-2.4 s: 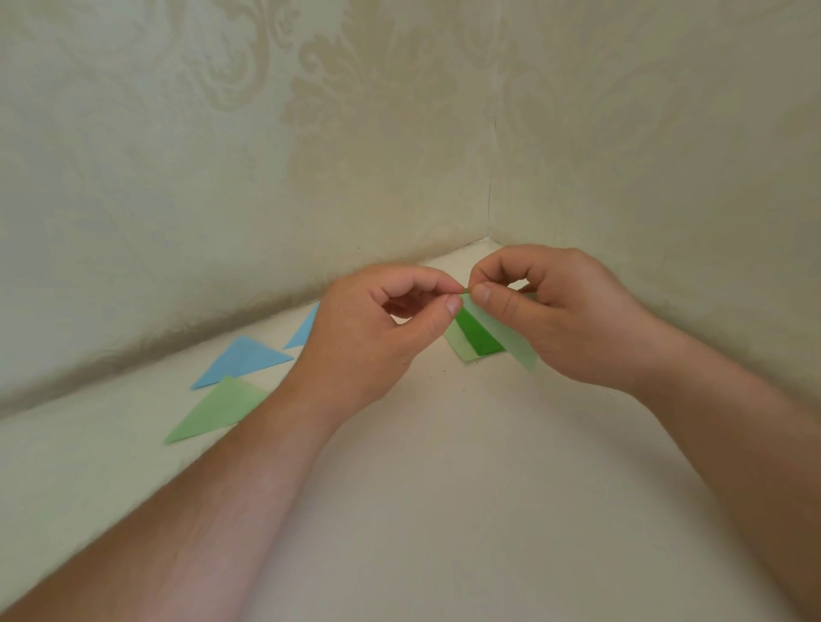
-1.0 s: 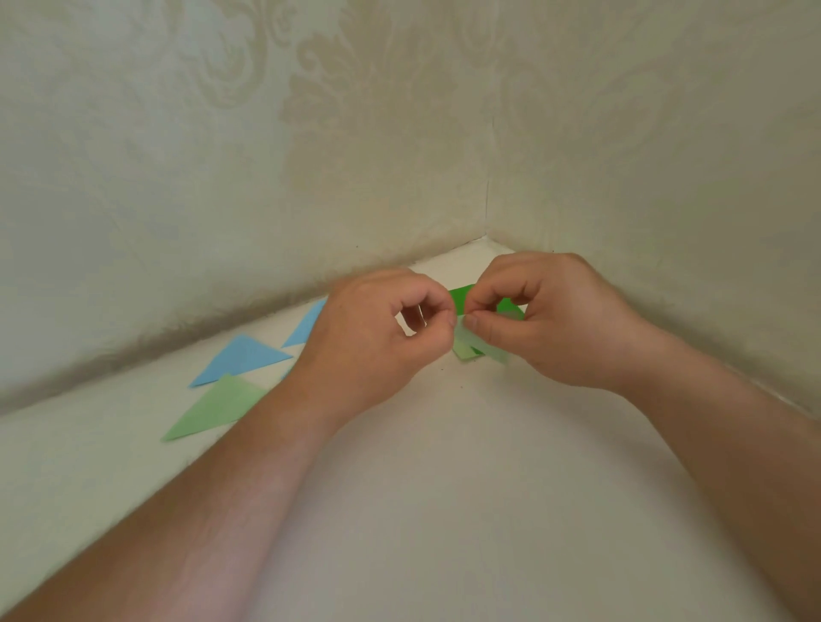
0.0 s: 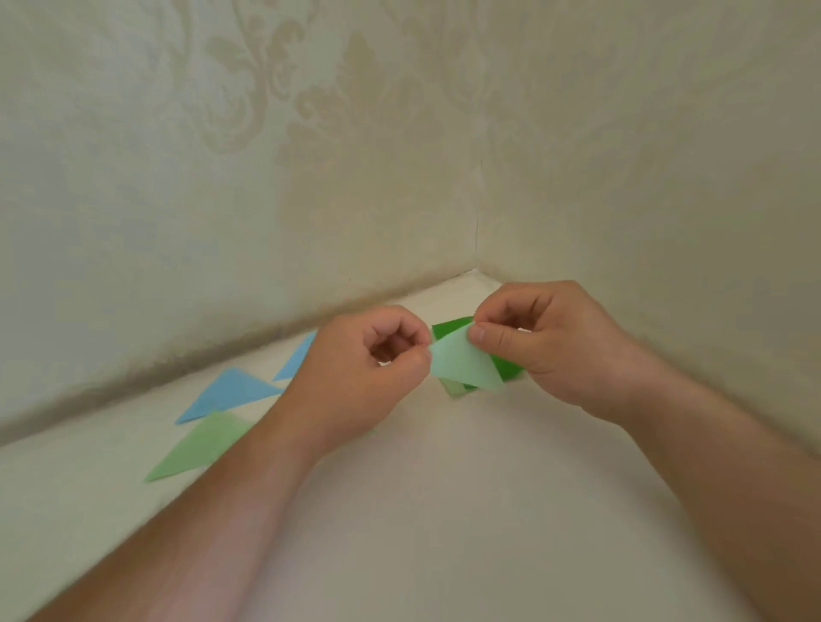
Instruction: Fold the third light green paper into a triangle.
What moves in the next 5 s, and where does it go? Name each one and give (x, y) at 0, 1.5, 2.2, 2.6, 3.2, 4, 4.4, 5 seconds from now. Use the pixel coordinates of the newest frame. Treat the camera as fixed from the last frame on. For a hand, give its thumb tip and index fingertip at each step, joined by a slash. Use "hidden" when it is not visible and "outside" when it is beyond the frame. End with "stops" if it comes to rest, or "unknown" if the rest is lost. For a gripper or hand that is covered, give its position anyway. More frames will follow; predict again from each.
light green paper triangle: (463, 359) (451, 341) (467, 346) (449, 332) (460, 337) (460, 336) (437, 364) (450, 370)
left hand: (428, 353)/(428, 357) (420, 320)/(419, 328) (425, 333)/(419, 337) (403, 325)/(401, 331) (420, 331)/(419, 335) (417, 312)/(417, 310) (419, 315)/(424, 324) (444, 327)/(449, 336)
right hand: (466, 329)/(475, 339) (458, 326)/(454, 313) (452, 333)/(446, 337) (493, 313)/(488, 316) (465, 322)/(455, 301) (454, 314)/(457, 315) (446, 320)/(447, 323) (461, 315)/(462, 324)

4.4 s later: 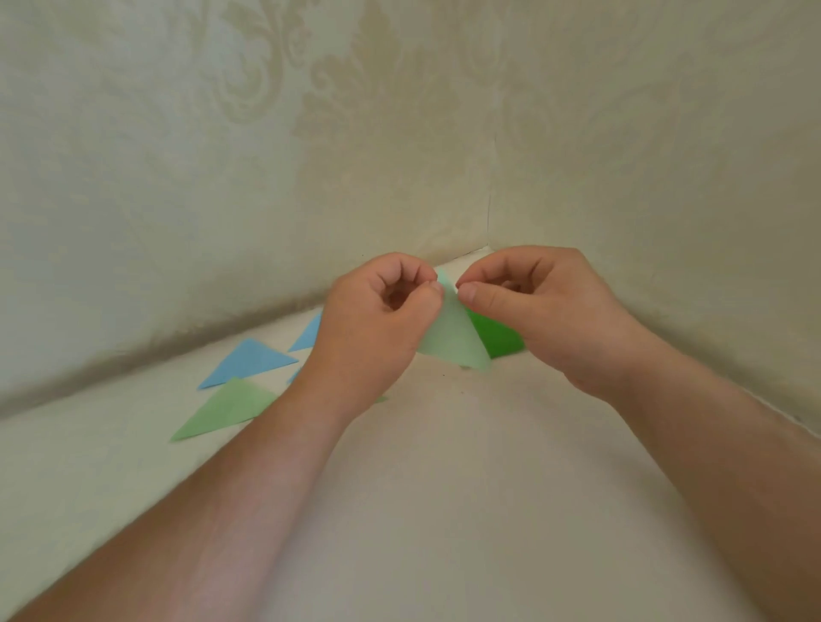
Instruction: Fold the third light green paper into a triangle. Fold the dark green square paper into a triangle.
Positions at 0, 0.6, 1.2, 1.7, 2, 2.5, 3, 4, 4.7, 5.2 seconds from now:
light green paper triangle: (450, 332) (463, 339) (520, 267) (496, 381) (482, 449) (481, 457) (487, 460) (467, 495) (380, 471) (205, 454)
left hand: (433, 285)/(438, 293) (457, 297)/(462, 305) (411, 302)/(424, 306) (444, 307)/(448, 319) (437, 476)/(452, 448) (452, 507)/(464, 464) (448, 506)/(461, 454) (436, 475)/(431, 439) (372, 472)/(362, 441) (204, 464)/(173, 435)
right hand: (459, 289)/(460, 293) (474, 285)/(476, 293) (560, 215)/(564, 214) (453, 448)/(475, 456) (517, 425)/(501, 413) (473, 533)/(468, 464) (557, 505)/(546, 452) (490, 477)/(496, 441) (432, 472)/(427, 458) (250, 452)/(259, 433)

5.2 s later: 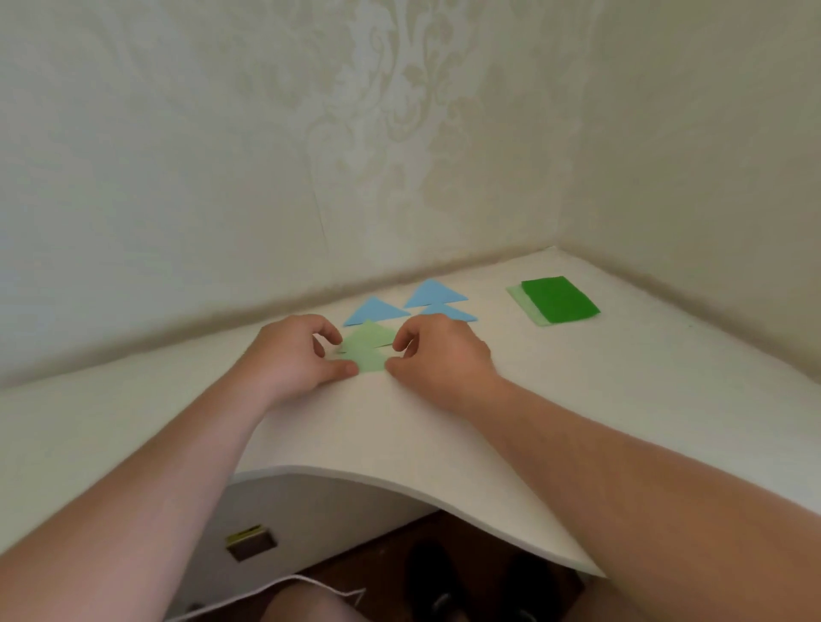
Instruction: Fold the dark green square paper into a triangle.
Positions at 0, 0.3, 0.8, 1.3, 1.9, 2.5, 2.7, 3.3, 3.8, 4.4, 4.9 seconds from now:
dark green paper: (559, 299) (559, 299) (558, 297) (564, 248) (558, 245) (566, 260) (554, 259) (551, 257) (565, 284) (520, 257) (546, 257)
left hand: (359, 367)/(339, 347) (359, 369)/(349, 363) (521, 299)/(535, 282) (554, 240)/(551, 231) (559, 266)/(557, 235) (538, 269)/(551, 238) (528, 264)/(543, 232) (527, 260)/(535, 240) (552, 293)/(571, 278) (538, 275)/(536, 259) (527, 254)/(528, 244)
right hand: (393, 359)/(398, 350) (393, 361)/(401, 353) (558, 302)/(590, 305) (581, 250)/(579, 257) (584, 214)/(571, 225) (598, 219)/(581, 234) (585, 236)/(564, 241) (579, 263)/(573, 247) (582, 252)/(578, 227) (572, 284)/(558, 249) (566, 267)/(571, 247)

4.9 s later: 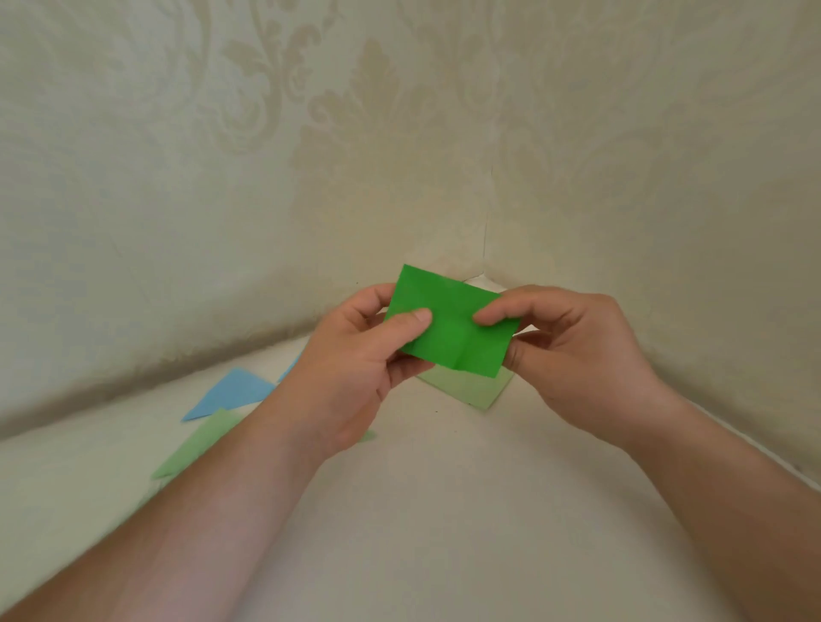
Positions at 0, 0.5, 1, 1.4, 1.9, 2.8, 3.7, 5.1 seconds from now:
dark green paper: (452, 321) (456, 315) (455, 310) (465, 331) (462, 348) (458, 355) (451, 338) (455, 342)
left hand: (426, 315)/(430, 298) (436, 321)/(432, 299) (469, 352)/(470, 327) (454, 369)/(476, 336) (457, 338)/(452, 302) (454, 334)/(456, 323) (440, 318)/(439, 307) (444, 328)/(439, 314)
right hand: (478, 339)/(479, 316) (492, 325)/(489, 325) (489, 332)/(497, 328) (477, 328)/(509, 322) (474, 347)/(501, 325) (479, 335)/(492, 312) (468, 340)/(474, 344) (482, 337)/(477, 330)

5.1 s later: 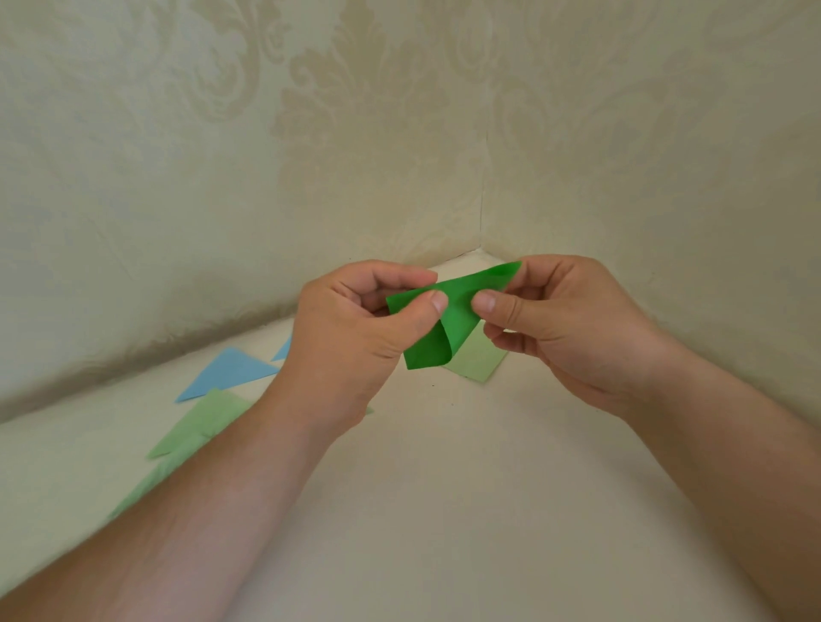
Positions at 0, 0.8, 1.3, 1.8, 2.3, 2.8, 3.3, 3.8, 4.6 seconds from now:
dark green paper: (449, 313) (443, 318) (454, 325) (456, 326) (453, 325) (445, 315) (443, 311) (462, 331) (472, 374)
left hand: (438, 299)/(431, 284) (434, 303)/(429, 286) (439, 311)/(444, 297) (439, 313)/(442, 303) (438, 311)/(436, 300) (425, 298)/(425, 289) (424, 297)/(425, 286) (449, 320)/(454, 308) (455, 356)/(484, 348)
right hand: (476, 306)/(471, 300) (486, 284)/(489, 284) (496, 273)/(486, 276) (470, 312)/(487, 326) (462, 334)/(473, 346) (463, 329)/(464, 347) (463, 320)/(462, 330) (475, 298)/(480, 310) (490, 290)/(508, 302)

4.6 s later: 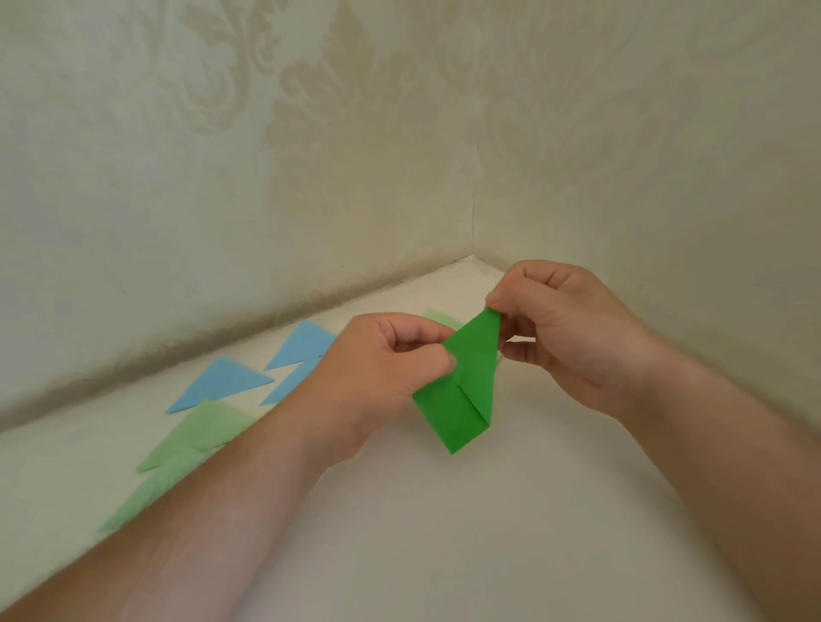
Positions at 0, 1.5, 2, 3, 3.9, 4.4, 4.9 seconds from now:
dark green paper: (463, 382) (429, 325) (434, 299) (433, 324) (444, 285) (456, 282) (464, 278)
left hand: (446, 364)/(475, 356) (433, 313)/(440, 311) (415, 308)/(424, 298) (417, 315)/(425, 263) (410, 295)/(419, 281) (436, 319)/(432, 285) (427, 302)/(431, 298)
right hand: (481, 298)/(498, 310) (459, 341)/(461, 331) (485, 295)/(467, 277) (476, 310)/(475, 248) (462, 306)/(456, 268) (474, 316)/(468, 288) (477, 286)/(478, 288)

